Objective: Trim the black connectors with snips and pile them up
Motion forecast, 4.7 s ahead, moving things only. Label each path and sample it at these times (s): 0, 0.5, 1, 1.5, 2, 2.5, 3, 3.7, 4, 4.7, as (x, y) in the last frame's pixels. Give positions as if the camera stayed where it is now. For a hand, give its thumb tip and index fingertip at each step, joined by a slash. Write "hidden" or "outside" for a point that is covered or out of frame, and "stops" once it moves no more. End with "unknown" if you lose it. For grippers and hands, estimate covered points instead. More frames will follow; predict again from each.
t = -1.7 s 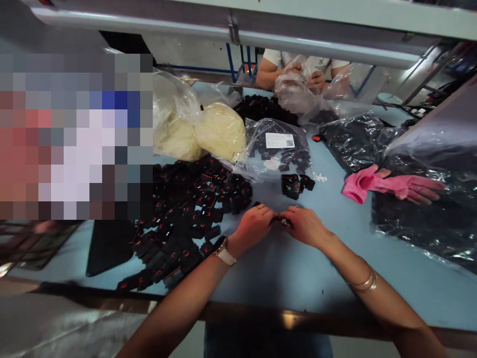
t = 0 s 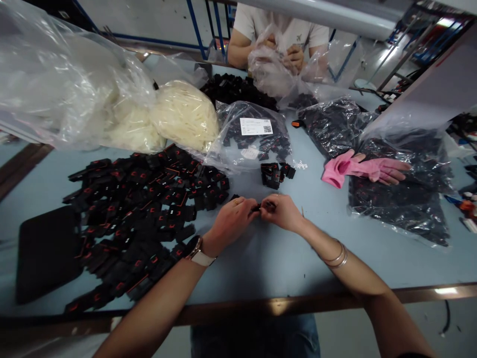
small dark snips: (268, 207) (268, 208) (267, 215) (280, 195) (287, 192) (282, 199) (276, 200) (270, 207) (268, 207) (281, 201)
right hand: (263, 211)/(261, 212) (263, 210)/(262, 213) (264, 214)/(256, 209) (271, 198)/(265, 202) (282, 195)/(269, 196) (279, 202)/(279, 202) (266, 202)/(261, 203) (264, 208)/(257, 203) (264, 205)/(258, 203) (267, 195)/(259, 193)

